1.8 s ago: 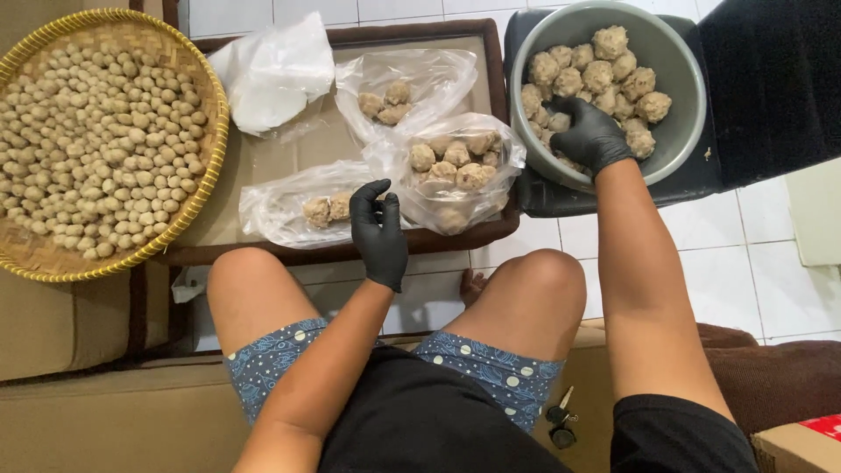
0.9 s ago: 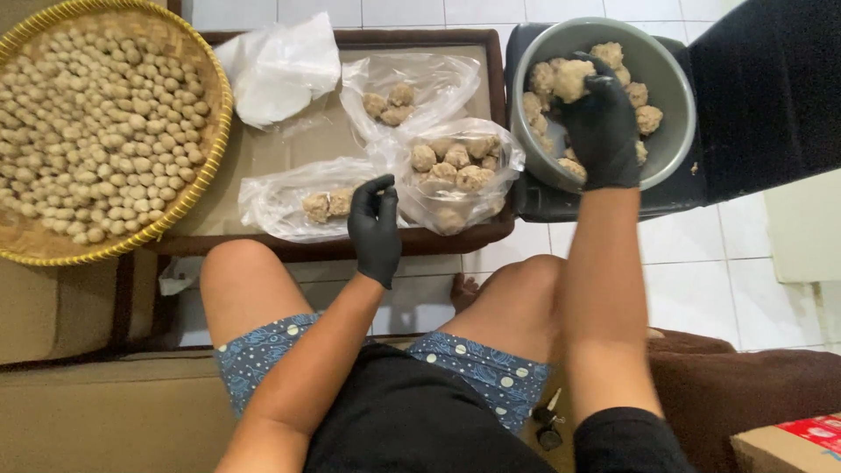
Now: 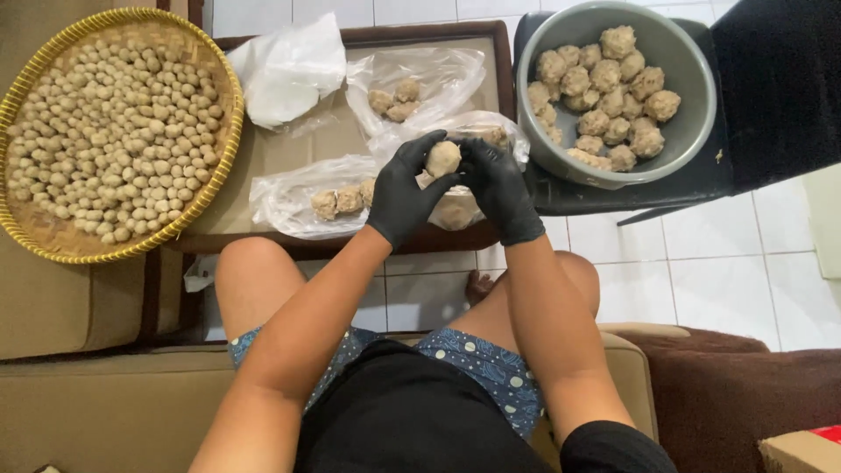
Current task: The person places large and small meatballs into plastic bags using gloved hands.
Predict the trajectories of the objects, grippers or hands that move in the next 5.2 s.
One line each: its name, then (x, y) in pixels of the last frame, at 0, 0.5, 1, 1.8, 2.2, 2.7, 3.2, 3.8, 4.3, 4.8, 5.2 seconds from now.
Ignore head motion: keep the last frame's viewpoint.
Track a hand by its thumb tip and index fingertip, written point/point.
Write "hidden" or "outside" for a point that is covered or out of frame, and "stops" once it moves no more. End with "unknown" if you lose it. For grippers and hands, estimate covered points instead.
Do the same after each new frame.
large pale meatball: (443, 159) (427, 153) (437, 166) (484, 139) (482, 139) (478, 139) (463, 156) (437, 193) (434, 199) (434, 199) hidden
large lumpy meatball: (493, 137) (493, 137) (493, 137) (493, 137) (493, 137) (493, 137) (493, 137) (493, 137) (493, 137) (489, 144) (447, 149)
clear plastic bag full of meatballs: (455, 192) (455, 192) (455, 192) (455, 192) (452, 173) (453, 175) (460, 173) (460, 163) (463, 170) stops
left hand: (458, 174)/(443, 128) (406, 141)/(436, 153) (412, 156)/(444, 180) (443, 214)/(438, 198) (451, 226)/(452, 221) (449, 238)/(450, 229) (427, 203)/(422, 194) (402, 163)/(406, 167) (405, 166)/(404, 167) (410, 164)/(410, 162) (412, 161)/(410, 157)
right hand: (470, 139)/(456, 137) (458, 164)/(450, 148) (426, 186)/(432, 142) (482, 142)/(486, 123) (474, 143)/(478, 123) (470, 153)/(482, 119) (445, 173)/(468, 136) (442, 206)/(441, 180) (464, 181)/(469, 149) (483, 155)/(497, 124) (440, 161)/(454, 130)

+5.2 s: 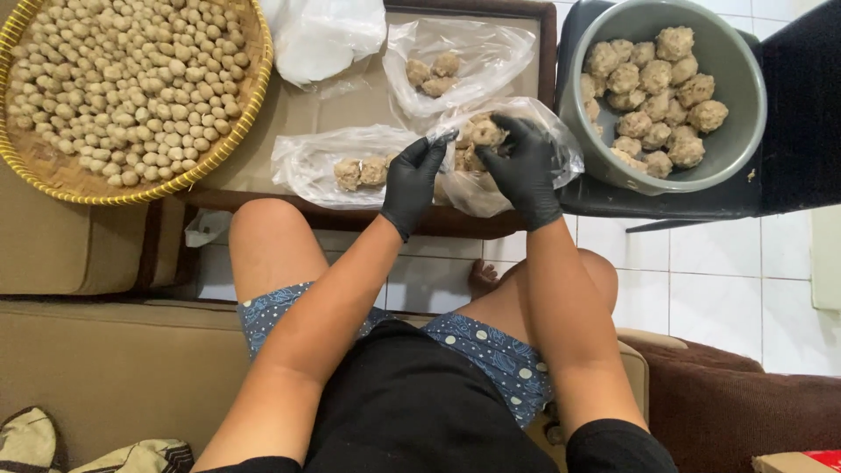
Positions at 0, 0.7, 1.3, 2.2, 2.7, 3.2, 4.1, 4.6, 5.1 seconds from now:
left hand: (451, 139)/(448, 135) (446, 137)/(446, 132) (444, 141)/(442, 141) (444, 151)/(444, 145) (410, 162)/(418, 152) (431, 188)/(442, 182) (423, 197)/(433, 190) stops
right hand: (476, 144)/(495, 113) (503, 146)/(514, 116) (504, 174)/(513, 153) (471, 159)/(498, 132) (702, 116)/(704, 100) (665, 101)/(662, 96) (604, 115)/(629, 107) (599, 120)/(612, 106) (597, 125)/(613, 105)

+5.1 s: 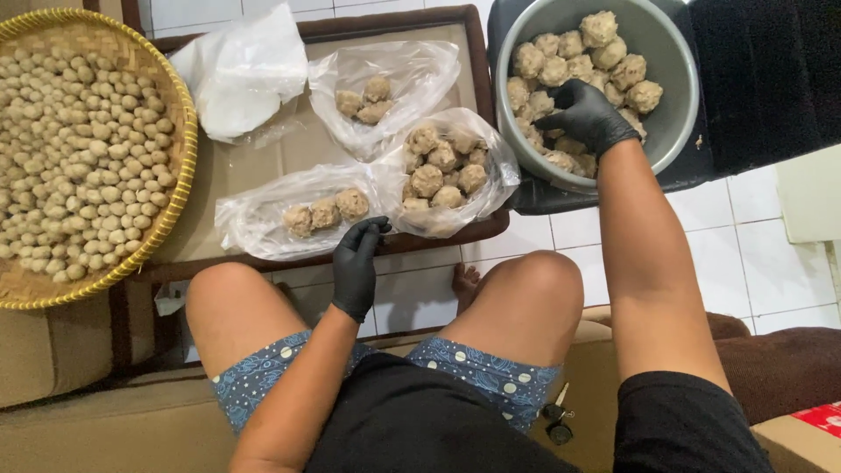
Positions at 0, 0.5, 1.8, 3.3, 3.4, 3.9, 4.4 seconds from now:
large beige meatball: (540, 104) (543, 104) (504, 155) (436, 178) (450, 180) (459, 165) (469, 157)
left hand: (374, 229)/(384, 221) (374, 226)/(384, 219) (371, 243)/(381, 236) (352, 240)/(363, 234) stops
right hand: (538, 123)/(550, 99) (525, 124)/(549, 94) (516, 104)/(515, 124) (425, 185)/(455, 139) (427, 186)/(459, 146) (477, 149)/(472, 143) (486, 140)/(479, 142)

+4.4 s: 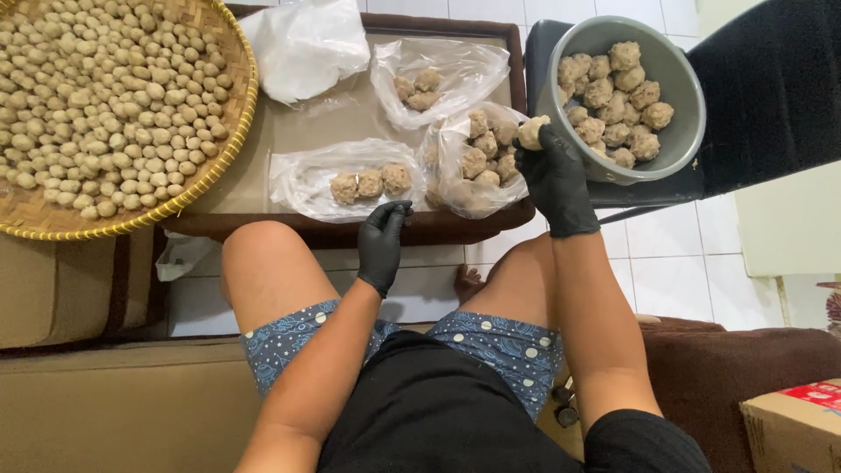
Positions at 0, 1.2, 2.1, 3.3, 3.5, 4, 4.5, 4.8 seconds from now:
large rough meatball: hidden hidden hidden (621, 121) (618, 119) (578, 152) (544, 141) (539, 135)
right hand: (541, 124)/(531, 127) (503, 143)/(502, 143) (612, 139)/(637, 135) (635, 115)/(633, 94) (620, 113)/(621, 96) (597, 122)/(569, 126) (555, 132)/(544, 118) (526, 139)/(546, 115)

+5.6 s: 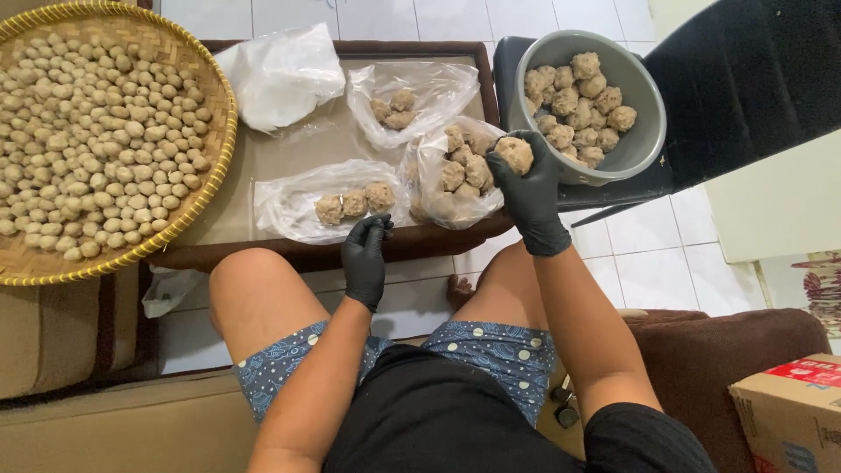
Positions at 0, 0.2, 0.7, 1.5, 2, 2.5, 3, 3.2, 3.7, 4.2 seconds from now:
large rough meatball: (513, 155) (511, 158) (509, 159) (504, 141) (507, 148) (525, 142) (470, 158) (458, 154) hidden hidden
right hand: (486, 155)/(505, 136) (478, 160)/(497, 138) (480, 159)/(500, 141) (504, 143)/(509, 123) (483, 161)/(515, 122) (507, 147)/(542, 122) (462, 176)/(479, 138) (449, 173)/(460, 138) (444, 181)/(441, 171) (433, 188)/(436, 169)

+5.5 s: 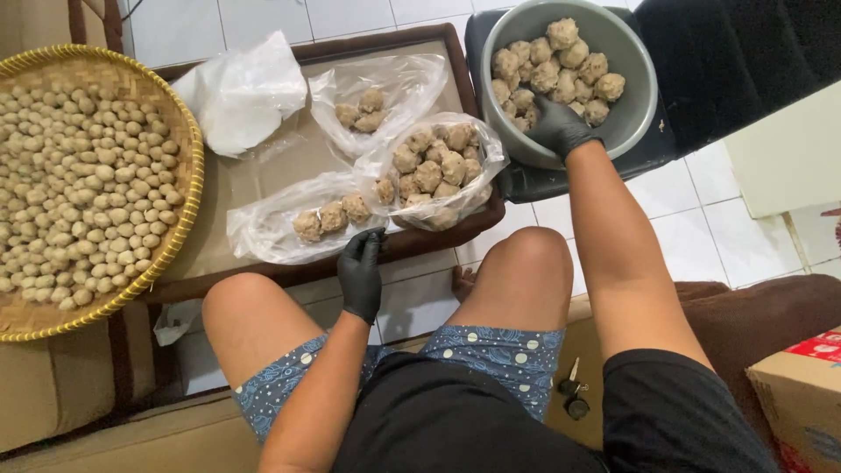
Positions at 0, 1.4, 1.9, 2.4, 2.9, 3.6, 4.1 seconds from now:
large pale meatball: hidden (567, 86) (479, 144) (443, 162) (441, 163) (417, 172) (351, 181)
left hand: (373, 234)/(380, 228) (369, 237)/(377, 229) (373, 231)/(379, 224) (371, 237)/(377, 231) (377, 236)/(383, 229) (435, 184)/(410, 142) (339, 162)/(363, 159)
right hand: (510, 138)/(531, 100) (581, 81)/(557, 63) (504, 119)/(458, 147) (453, 158)/(442, 148) (436, 176)/(445, 148) (428, 185)/(429, 152) (420, 167)/(420, 156)

